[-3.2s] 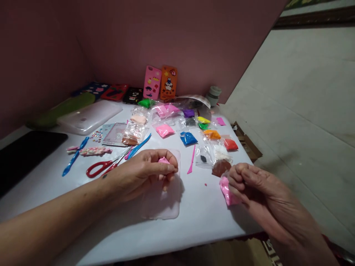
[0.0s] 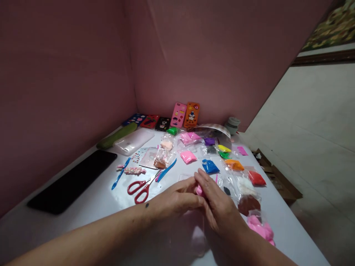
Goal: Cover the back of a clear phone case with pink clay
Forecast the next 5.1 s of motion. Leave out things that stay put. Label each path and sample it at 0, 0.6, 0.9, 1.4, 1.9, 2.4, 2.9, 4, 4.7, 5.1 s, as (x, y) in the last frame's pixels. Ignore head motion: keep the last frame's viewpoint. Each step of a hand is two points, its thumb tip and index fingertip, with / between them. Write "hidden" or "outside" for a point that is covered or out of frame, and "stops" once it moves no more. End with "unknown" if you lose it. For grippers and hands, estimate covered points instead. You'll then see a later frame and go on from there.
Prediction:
piece of pink clay: (199, 191) (214, 178) (208, 180) (203, 192) (207, 190) (204, 192) (205, 189) (205, 189) (205, 189) (204, 193)
left hand: (209, 207)/(212, 194) (207, 192)/(208, 187) (206, 199)/(210, 188) (204, 194)/(207, 191) (204, 198)/(208, 188) (203, 194)/(208, 192) (202, 191)/(202, 192) (205, 192)/(206, 188) (205, 194)/(208, 186) (206, 199)/(208, 186)
right hand: (203, 195)/(195, 174) (211, 177)/(207, 169) (206, 179)/(202, 179) (204, 188)/(199, 178) (203, 186)/(200, 187) (199, 200)/(197, 186) (204, 186)/(194, 181) (212, 178)/(201, 174) (204, 188)/(199, 188) (202, 191)/(200, 186)

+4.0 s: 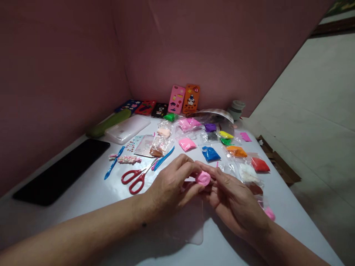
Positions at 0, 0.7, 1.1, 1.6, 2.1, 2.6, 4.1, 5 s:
left hand: (203, 181)/(204, 177) (204, 184)/(207, 175) (205, 189)/(207, 175) (195, 183)/(198, 181) (202, 191)/(200, 183) (202, 185)/(200, 181) (202, 176)/(199, 183) (207, 180)/(199, 181)
right hand: (212, 167)/(199, 163) (202, 177)/(196, 177) (200, 181)/(197, 175) (201, 181)/(199, 169) (199, 179)/(196, 173) (205, 179)/(201, 159) (198, 180)/(199, 178) (199, 179)/(197, 176)

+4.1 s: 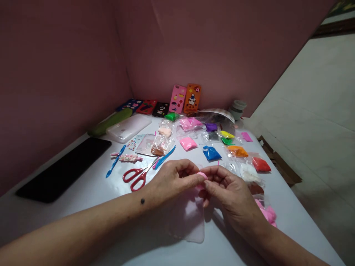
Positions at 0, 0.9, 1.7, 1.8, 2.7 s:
piece of pink clay: (202, 180) (200, 178) (201, 179) (201, 179) (203, 187)
left hand: (204, 175)/(201, 181) (209, 178)/(201, 180) (209, 180)/(201, 169) (209, 182)/(201, 171) (213, 201)/(213, 180)
right hand: (200, 178)/(200, 176) (201, 177)/(199, 175) (202, 177)/(199, 177) (201, 178)/(199, 179) (201, 177)/(202, 187)

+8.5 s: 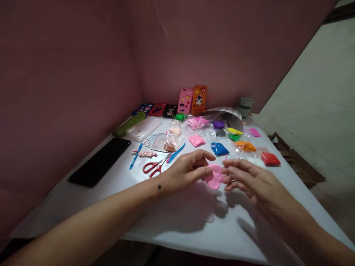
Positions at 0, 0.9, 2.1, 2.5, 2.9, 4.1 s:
piece of pink clay: (214, 177) (208, 177) (201, 188) (201, 184) (201, 184) (204, 169)
clear phone case: (200, 194) (200, 194) (200, 194) (200, 194) (200, 194) (203, 172)
left hand: (216, 169)/(216, 164) (212, 168)/(210, 167) (200, 180)/(201, 181) (195, 173)/(196, 173) (193, 173)/(190, 165) (204, 168)/(201, 157)
right hand: (232, 166)/(227, 165) (207, 172)/(207, 176) (219, 183)/(218, 179) (218, 184)/(218, 179) (222, 183)/(219, 175) (202, 168)/(205, 168)

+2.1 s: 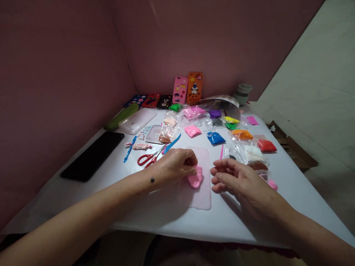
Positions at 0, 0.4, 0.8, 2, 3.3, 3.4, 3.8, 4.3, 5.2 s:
piece of pink clay: (195, 177) (195, 173) (195, 173) (198, 158) (198, 159) stops
clear phone case: (196, 180) (196, 180) (196, 180) (197, 161) stops
left hand: (194, 170)/(196, 170) (190, 163)/(191, 162) (187, 162)/(185, 155) (198, 157)/(196, 146) (200, 154)/(196, 146) (199, 154)/(196, 146) (201, 156)/(197, 147) (200, 162)/(197, 148) (196, 157)/(194, 146)
right hand: (213, 171)/(213, 167) (213, 172)/(213, 167) (216, 170)/(214, 163) (196, 157)/(199, 157) (196, 157)/(198, 158) (195, 159)/(198, 160) (196, 161)/(198, 160) (196, 161)/(199, 159) (198, 162)/(202, 158)

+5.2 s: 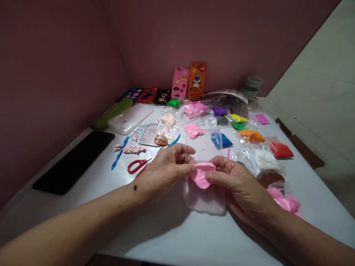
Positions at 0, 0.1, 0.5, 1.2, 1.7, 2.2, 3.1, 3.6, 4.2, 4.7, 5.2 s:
clear phone case: (204, 173) (204, 173) (201, 173) (200, 170) (200, 171) (200, 173) (198, 171) stops
left hand: (200, 169)/(197, 154) (199, 169)/(196, 153) (202, 164)/(195, 154) (204, 166)/(196, 151) (203, 167)/(197, 154) (207, 170)/(198, 153) (204, 166)/(194, 151) (203, 166)/(194, 152) (201, 164)/(193, 151) (203, 166)/(194, 152) (202, 164)/(193, 151)
right hand: (203, 177)/(207, 170) (203, 176)/(207, 169) (203, 173)/(207, 171) (207, 169)/(204, 168) (204, 167)/(203, 172) (207, 169)/(202, 168) (205, 169)/(207, 177) (210, 163)/(210, 175) (205, 169)/(206, 178) (205, 163)/(207, 176) (214, 158)/(213, 174)

